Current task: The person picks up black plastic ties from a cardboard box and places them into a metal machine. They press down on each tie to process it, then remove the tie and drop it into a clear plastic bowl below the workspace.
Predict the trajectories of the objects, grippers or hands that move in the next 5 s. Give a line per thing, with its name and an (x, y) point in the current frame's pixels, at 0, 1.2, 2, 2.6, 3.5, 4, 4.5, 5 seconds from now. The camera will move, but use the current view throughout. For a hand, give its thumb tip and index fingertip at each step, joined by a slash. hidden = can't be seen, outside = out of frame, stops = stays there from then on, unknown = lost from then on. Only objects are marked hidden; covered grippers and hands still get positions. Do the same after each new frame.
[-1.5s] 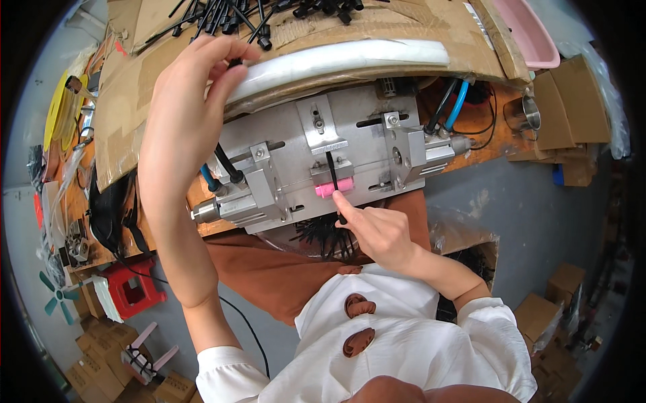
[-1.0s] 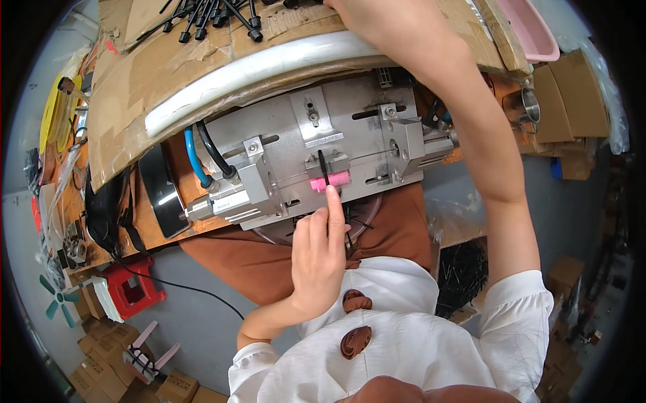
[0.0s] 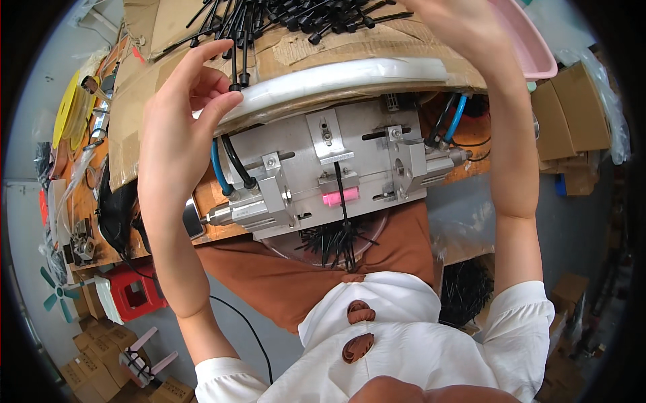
black plastic tie: (392, 17) (336, 188) hidden hidden hidden hidden hidden hidden
black plastic tie: (234, 62) (227, 71) (339, 180) hidden hidden hidden hidden hidden
black plastic tie: hidden hidden hidden (254, 32) (336, 180) (344, 195) hidden hidden
black plastic tie: hidden hidden hidden (384, 24) (496, 38) (358, 188) (345, 193) hidden
black plastic tie: hidden hidden hidden hidden hidden hidden (282, 119) (337, 181)
left hand: (234, 92)/(231, 58) (232, 82)/(233, 66) (349, 231)/(346, 190) (241, 27)/(258, 15) (341, 233)/(342, 193) (324, 103)/(333, 72) (292, 195)/(308, 163) (333, 236)/(344, 192)
right hand: outside (354, 230)/(344, 202) outside (388, 28)/(381, 17) (532, 57)/(503, 35) (365, 232)/(365, 198) (371, 164)/(376, 118) (452, 40)/(451, 22)

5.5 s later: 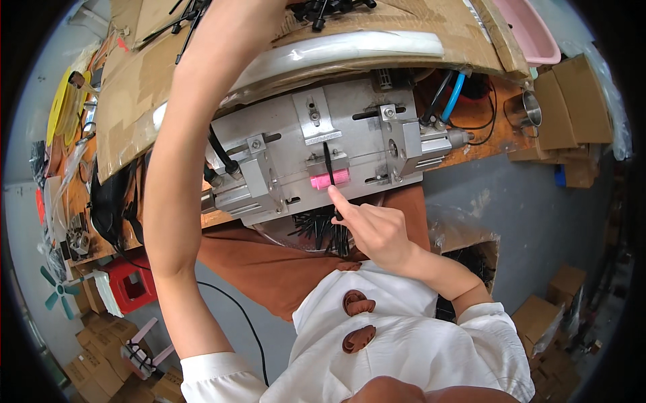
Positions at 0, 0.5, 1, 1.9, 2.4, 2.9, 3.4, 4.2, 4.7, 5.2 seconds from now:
black plastic tie: hidden (271, 27) (268, 53) (326, 163) (330, 157) hidden hidden hidden hidden hidden
black plastic tie: hidden hidden hidden (471, 31) (387, 196) (334, 167) hidden hidden hidden hidden
black plastic tie: hidden hidden hidden hidden hidden (306, 27) (331, 161) hidden hidden hidden
black plastic tie: hidden hidden hidden hidden hidden hidden hidden hidden (258, 52) (332, 166)
left hand: (296, 3)/outside (267, 32)/(284, 10) (281, 65)/(262, 42) (341, 215)/(336, 179) (340, 209)/(339, 159) (276, 90)/(298, 57) (349, 214)/(339, 173) (308, 30)/(305, 11) (265, 122)/(273, 88) (332, 225)/(337, 179)
right hand: (343, 219)/(334, 186) (378, 163)/(363, 130) outside (513, 70)/(487, 38) (386, 204)/(390, 167) (348, 220)/(335, 182) outside (349, 218)/(340, 186) (355, 181)/(336, 144) outside

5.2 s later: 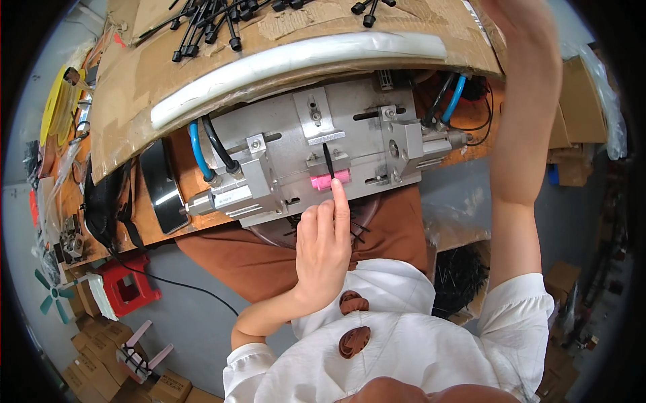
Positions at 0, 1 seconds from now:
right hand: outside (384, 146)/(359, 109)

